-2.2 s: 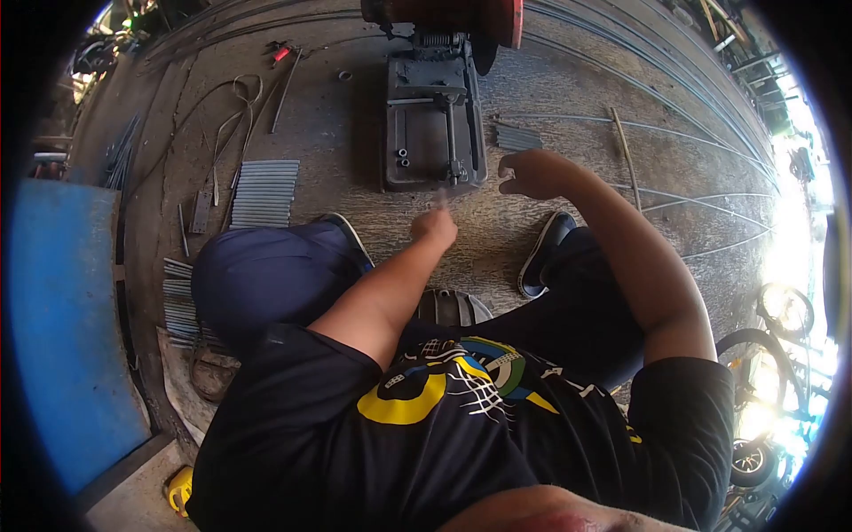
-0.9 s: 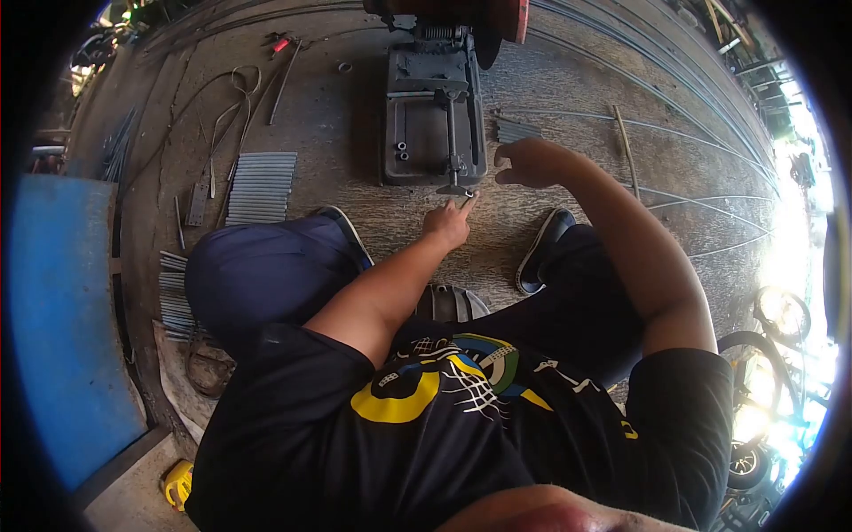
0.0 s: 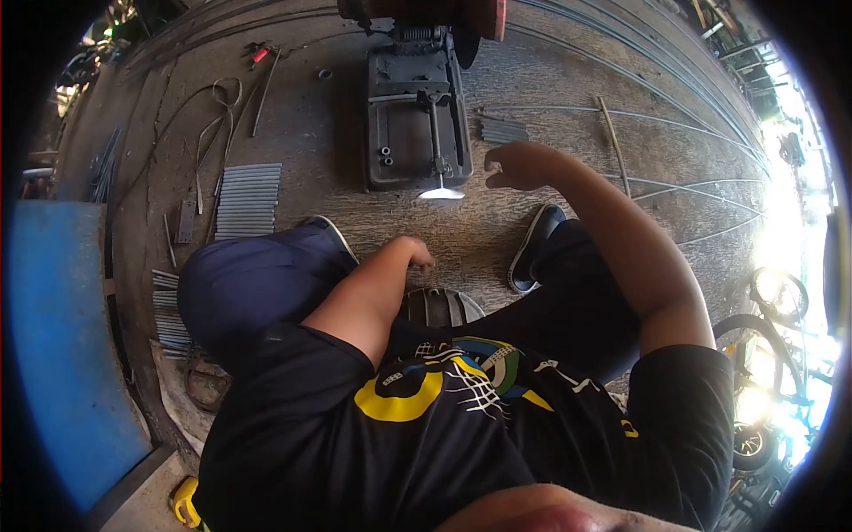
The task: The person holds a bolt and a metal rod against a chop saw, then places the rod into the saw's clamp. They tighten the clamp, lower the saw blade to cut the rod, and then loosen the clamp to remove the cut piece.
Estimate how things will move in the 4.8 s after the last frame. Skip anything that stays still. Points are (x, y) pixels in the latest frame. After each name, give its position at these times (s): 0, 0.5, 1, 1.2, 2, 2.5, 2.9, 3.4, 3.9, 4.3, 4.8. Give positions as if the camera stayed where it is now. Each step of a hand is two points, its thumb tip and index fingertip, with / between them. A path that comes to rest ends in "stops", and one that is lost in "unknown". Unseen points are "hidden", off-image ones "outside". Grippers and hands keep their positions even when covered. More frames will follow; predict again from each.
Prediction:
short metal rod: (402, 98) (402, 98) (402, 98) (402, 98) (402, 98) (402, 98) (403, 97) (402, 91) (342, 74) (383, 63) (476, 91)
left hand: (431, 271)/(427, 273) (437, 238)/(429, 228) (450, 225)/(454, 200) (433, 249)/(428, 244) (426, 243)/(421, 253) (386, 139)/(389, 138) (383, 140)/(383, 137) (373, 147)/(373, 145) (329, 102)/(337, 92) (354, 69)/(364, 61) (475, 67)/(474, 72)
right hand: (490, 186)/(490, 169) (489, 181)/(490, 165) (491, 180)/(493, 163) (490, 180)/(492, 164) (476, 189)/(479, 176) (394, 109)/(390, 108) (393, 95)/(387, 95) (395, 91)/(391, 92) (332, 74)/(330, 75) (376, 62)/(368, 75) (493, 109)/(504, 100)

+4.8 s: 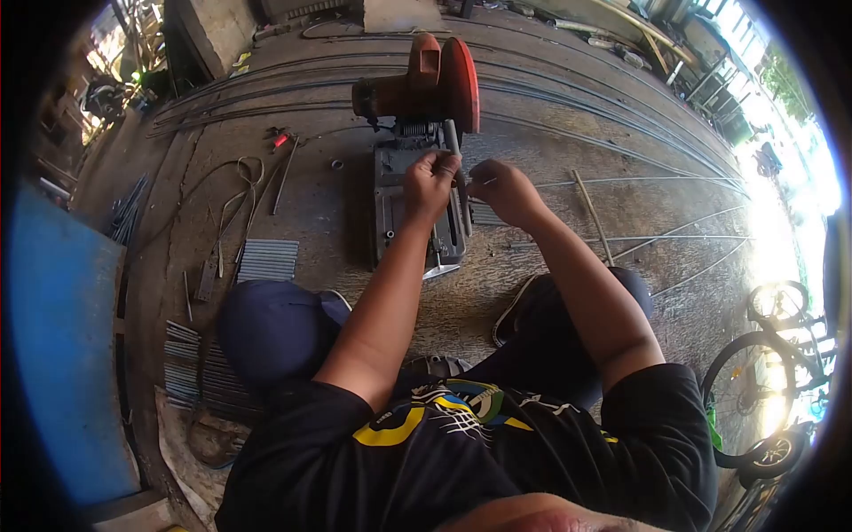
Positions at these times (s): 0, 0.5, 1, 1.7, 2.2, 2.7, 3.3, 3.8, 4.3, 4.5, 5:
short metal rod: (458, 176) (460, 172) (496, 149) (481, 127) (513, 138) (502, 198) (489, 195) stops
red chop saw head: (429, 88) (429, 88) (429, 88) (429, 88) (442, 79) (445, 95) stops
left hand: (455, 157)/(456, 160) (468, 152)/(458, 158) (484, 109)/(484, 117) (502, 85)/(496, 95) (434, 24)/(416, 26) (433, 53)/(435, 64) stops
right hand: (470, 187)/(479, 180) (457, 190)/(461, 188) (497, 147)/(490, 148) (504, 130)/(497, 153) (515, 130)/(500, 142) (496, 185)/(491, 195) (485, 183)/(477, 192) (477, 183)/(476, 191) stops

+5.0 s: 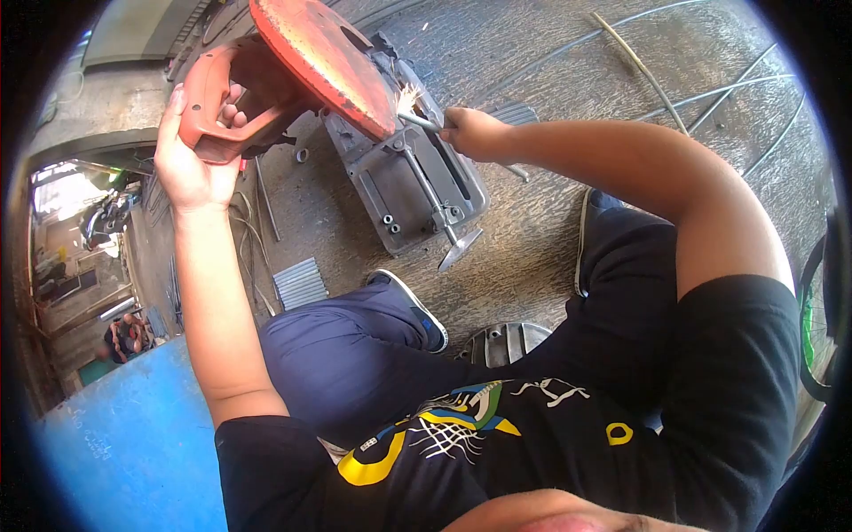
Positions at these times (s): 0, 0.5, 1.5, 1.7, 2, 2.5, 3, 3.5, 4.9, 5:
short metal rod: (463, 145) (463, 143) (465, 145) (464, 147) (464, 149) (454, 114) (441, 95) stops
right hand: (440, 136)/(449, 136) (442, 140)/(447, 133) (444, 142)/(449, 136) (442, 142)/(449, 140) (445, 140)/(451, 148) (449, 118)/(451, 119) (432, 96)/(442, 92) stops

